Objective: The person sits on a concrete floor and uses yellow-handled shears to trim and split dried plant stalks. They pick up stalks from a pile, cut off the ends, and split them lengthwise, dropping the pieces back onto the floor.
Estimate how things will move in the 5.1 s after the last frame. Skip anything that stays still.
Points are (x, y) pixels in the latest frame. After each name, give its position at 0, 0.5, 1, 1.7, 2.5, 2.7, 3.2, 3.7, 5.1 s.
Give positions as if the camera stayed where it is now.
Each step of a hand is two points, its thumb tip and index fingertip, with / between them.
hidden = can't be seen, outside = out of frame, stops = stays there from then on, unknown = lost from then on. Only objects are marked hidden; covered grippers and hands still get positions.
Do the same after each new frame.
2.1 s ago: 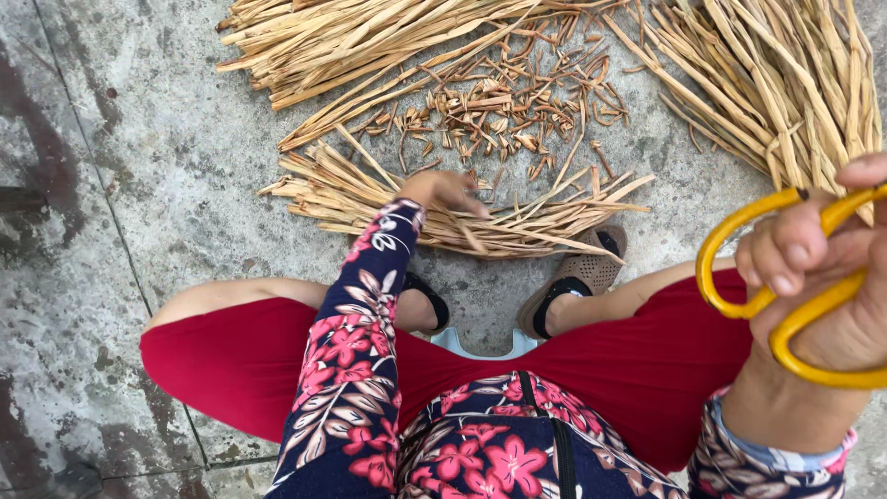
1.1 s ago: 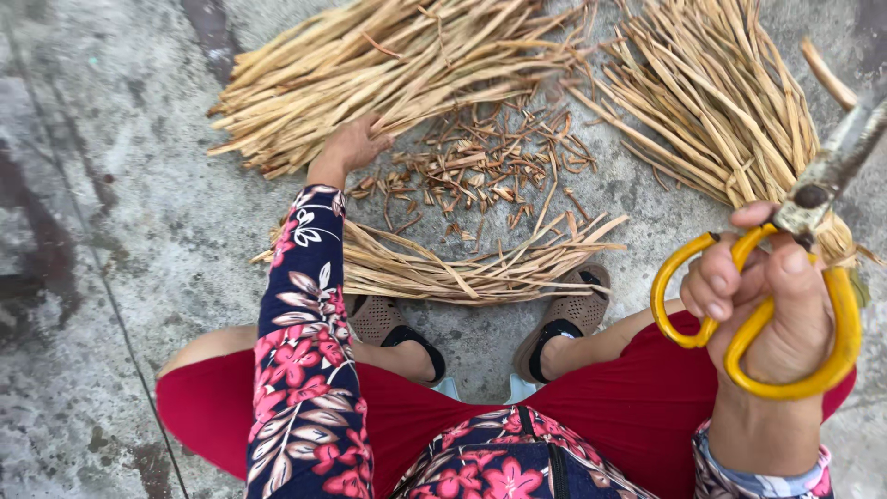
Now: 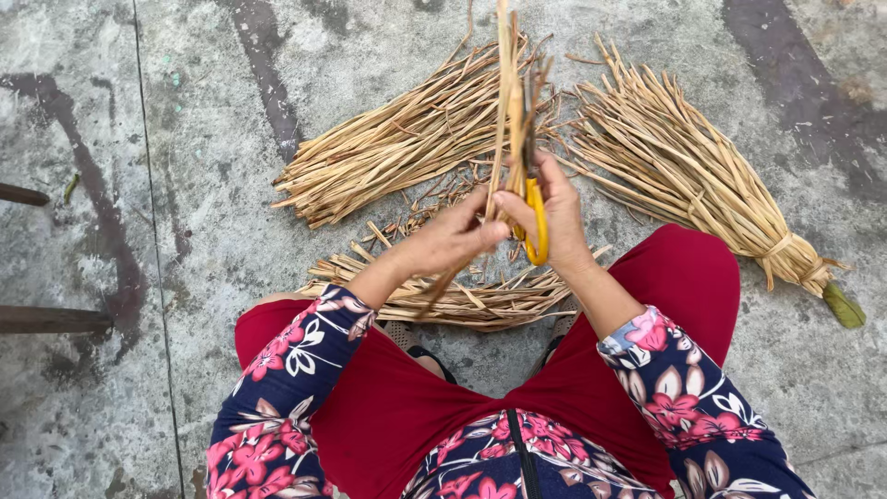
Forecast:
yellow-handled shears: (532, 187) (509, 205) (536, 199) (527, 214) (528, 206) (536, 195) (535, 206) (524, 210) (583, 176)
small bunch of dried stalks: (502, 159) (483, 158) (418, 135) (448, 161) (382, 142) (396, 142) (408, 152) (440, 176) (340, 164)
left hand: (505, 224)/(506, 190) (497, 179)/(514, 164) (427, 129)/(457, 124) (459, 168)/(457, 184) (386, 127)/(424, 126) (397, 139)/(434, 143) (422, 157)/(439, 153) (449, 184)/(450, 182) (347, 165)/(371, 171)
right hand: (497, 195)/(511, 161) (476, 224)/(491, 184) (501, 219)/(519, 169) (495, 231)/(518, 182) (504, 212)/(507, 192) (516, 196)/(513, 186) (500, 220)/(517, 181) (491, 225)/(507, 192) (576, 167)/(566, 161)

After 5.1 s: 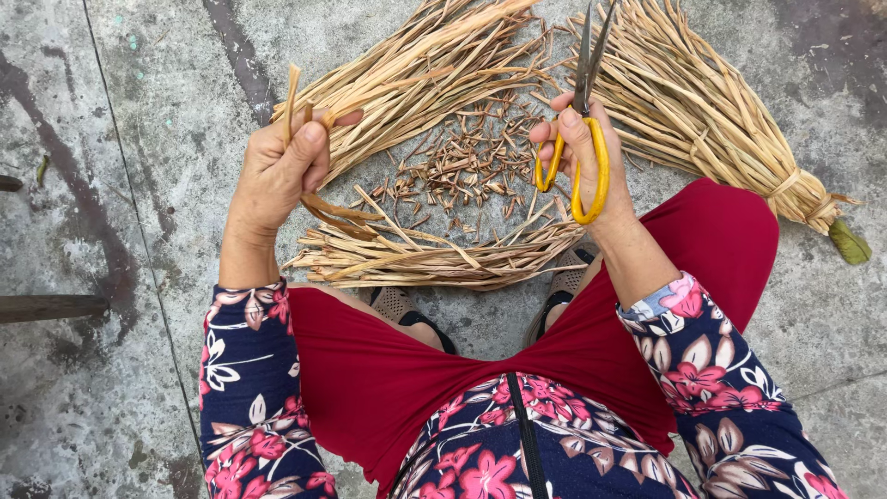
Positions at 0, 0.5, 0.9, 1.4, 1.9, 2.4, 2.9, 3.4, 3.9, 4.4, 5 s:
yellow-handled shears: (579, 122) (594, 124) (596, 144) (691, 146) (710, 168) (738, 219) (743, 226) (683, 169) (575, 135) (513, 140) (496, 181)
small bunch of dried stalks: (312, 125) (296, 162) (264, 183) (253, 178) (441, 262) hidden hidden hidden hidden hidden hidden
small bunch of dried stalks: hidden hidden hidden hidden hidden hidden (444, 170) (412, 91) (518, 159) (497, 131) (379, 110)
left hand: (318, 126)/(347, 131) (308, 163)/(327, 175) (277, 185)/(290, 183) (277, 193)/(282, 185) (489, 272)/(478, 232) (444, 180)/(434, 167) (438, 188)/(430, 174) (421, 99)/(423, 105) (496, 208)/(485, 190) (516, 199)/(511, 173) (396, 135)/(411, 129)
right hand: (571, 111)/(561, 106) (576, 113)/(569, 113) (585, 132)/(578, 130) (719, 104)/(683, 111) (744, 129)/(693, 132) (791, 205)/(729, 202) (785, 213)/(720, 217) (677, 174)/(653, 163) (567, 127)/(538, 107) (487, 159)/(501, 112) (461, 181)/(495, 128)

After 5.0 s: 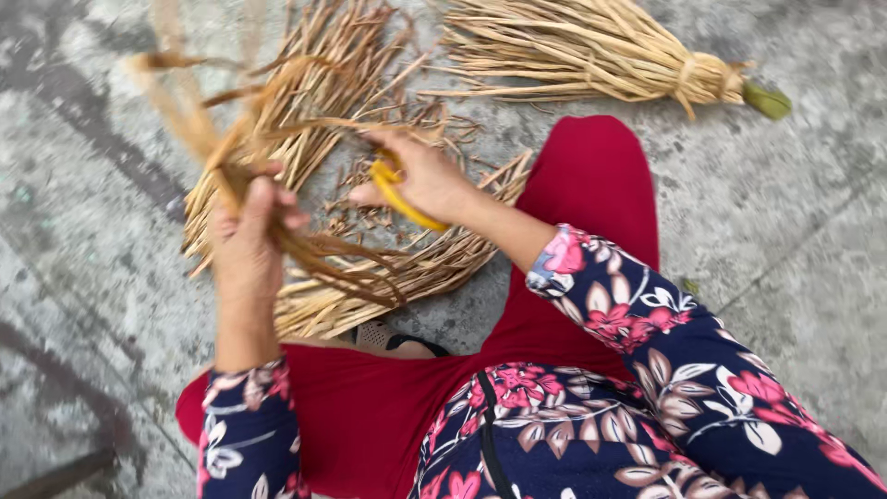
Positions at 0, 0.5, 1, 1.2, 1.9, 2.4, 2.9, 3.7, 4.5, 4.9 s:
yellow-handled shears: (391, 180) (411, 175) (424, 162) (418, 160) (401, 192) (414, 180) (406, 185) (414, 151) (393, 173) (391, 174)
small bunch of dried stalks: (233, 166) (199, 175) (219, 182) (248, 186) (167, 205) (210, 207) (187, 210) (220, 221) (238, 218) (264, 219)
left hand: (261, 183)/(278, 169) (205, 178)/(217, 162) (232, 178)/(250, 158) (267, 182)/(283, 172) (179, 205)/(203, 179) (230, 206)/(250, 180) (208, 211)/(229, 183) (231, 229)/(266, 204) (221, 233)/(276, 207) (253, 236)/(303, 223)
right hand: (354, 195)/(367, 130) (378, 186)/(385, 134) (397, 193)/(391, 134) (395, 194)/(389, 141) (398, 205)/(375, 193) (387, 212)/(381, 166) (397, 194)/(380, 185) (401, 157)/(387, 155) (384, 179)/(371, 182) (378, 191)/(367, 174)

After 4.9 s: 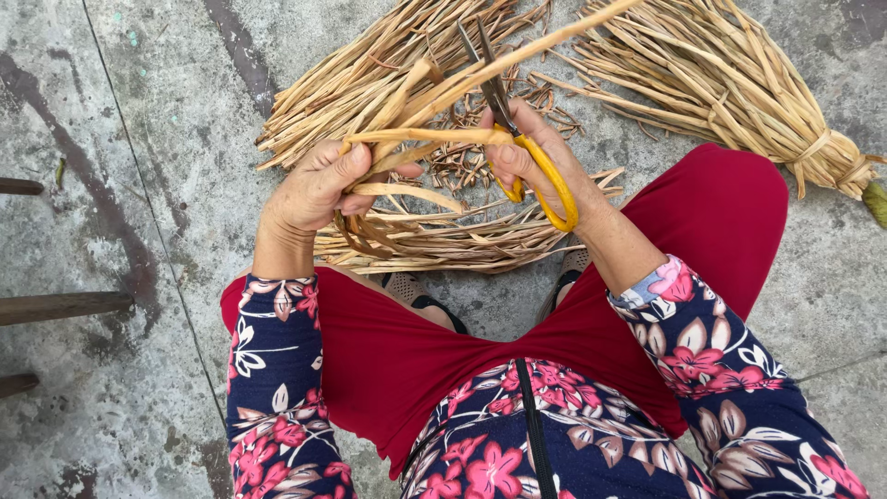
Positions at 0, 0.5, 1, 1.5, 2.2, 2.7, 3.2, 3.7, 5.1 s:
yellow-handled shears: (510, 136) (502, 154) (504, 119) (536, 108) (719, 120) (751, 162) (793, 217) (791, 208) (485, 147)
small bunch of dried stalks: (374, 136) (320, 122) (357, 136) (354, 143) (257, 193) (462, 249) hidden hidden hidden
small bunch of dried stalks: hidden hidden hidden hidden hidden hidden hidden (413, 133) (458, 131)
left hand: (362, 147)/(404, 153) (298, 125)/(363, 141) (334, 143)/(379, 134) (337, 151)/(379, 164) (293, 220)/(287, 202) (512, 254)/(510, 220) (415, 131)/(408, 117) (411, 155)/(407, 141) (467, 195)/(466, 155)
right hand: (495, 148)/(483, 129) (498, 155)/(475, 155) (497, 115)/(475, 105) (532, 107)/(513, 99) (799, 61)/(730, 59) (826, 112)/(752, 109) (868, 203)/(796, 193) (857, 199)/(777, 195) (457, 153)/(475, 102)

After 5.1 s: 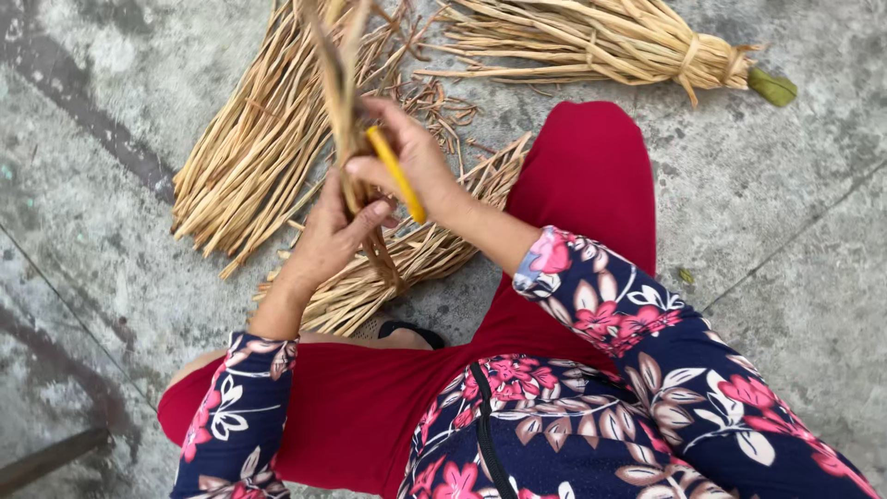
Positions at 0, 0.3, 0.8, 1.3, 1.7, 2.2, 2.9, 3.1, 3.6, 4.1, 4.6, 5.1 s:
yellow-handled shears: (381, 152) (370, 152) (383, 152) (422, 135) (419, 146) (436, 125) (435, 126) (426, 140) (422, 145) (420, 150) (414, 145) (408, 158)
small bunch of dried stalks: (349, 146) (339, 143) (324, 142) (216, 142) (208, 151) (221, 158) (266, 169) (263, 172) (280, 175) (189, 195) (222, 203) (198, 205)
left hand: (384, 205)/(369, 165) (364, 189)/(359, 137) (331, 130)/(344, 124) (209, 124)/(242, 108) (195, 134)/(227, 126) (221, 139)/(248, 133) (285, 163)/(308, 165) (285, 163)/(308, 165) (304, 169)/(323, 168) (195, 183)/(226, 179) (239, 201)/(268, 200) (201, 206)/(237, 202)
right hand: (354, 169)/(354, 112) (354, 175)/(349, 113) (370, 180)/(370, 112) (405, 166)/(406, 96) (406, 175)/(398, 116) (415, 149)/(415, 101) (419, 152)/(418, 101) (411, 172)/(406, 107) (408, 175)/(402, 119) (412, 164)/(404, 136) (407, 161)/(394, 130) (405, 164)/(386, 154)

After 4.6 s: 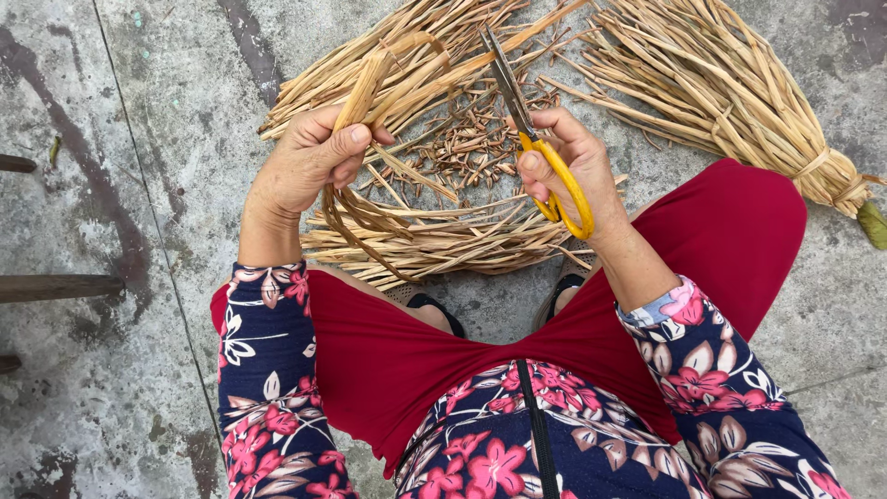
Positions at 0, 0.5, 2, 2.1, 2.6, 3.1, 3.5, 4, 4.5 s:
yellow-handled shears: (532, 146) (520, 154) (591, 106) (590, 105) (578, 123) (578, 123) (659, 120) (687, 141) (703, 159)
small bunch of dried stalks: (349, 125) (329, 118) (333, 152) (329, 152) (314, 165) (306, 171) (223, 173) (489, 227) (473, 244)
left hand: (366, 129)/(385, 140) (334, 120)/(360, 130) (324, 186)/(340, 192) (321, 184)/(338, 192) (311, 191)/(327, 199) (306, 194)/(323, 202) (243, 170)/(256, 172) (497, 236)/(494, 227) (532, 228)/(516, 203)
right hand: (521, 157)/(518, 124) (518, 159)/(499, 143) (551, 109)/(598, 63) (555, 109)/(593, 65) (564, 135)/(565, 95) (563, 123)/(568, 107) (683, 79)/(655, 85) (709, 142)/(690, 101) (719, 178)/(696, 145)

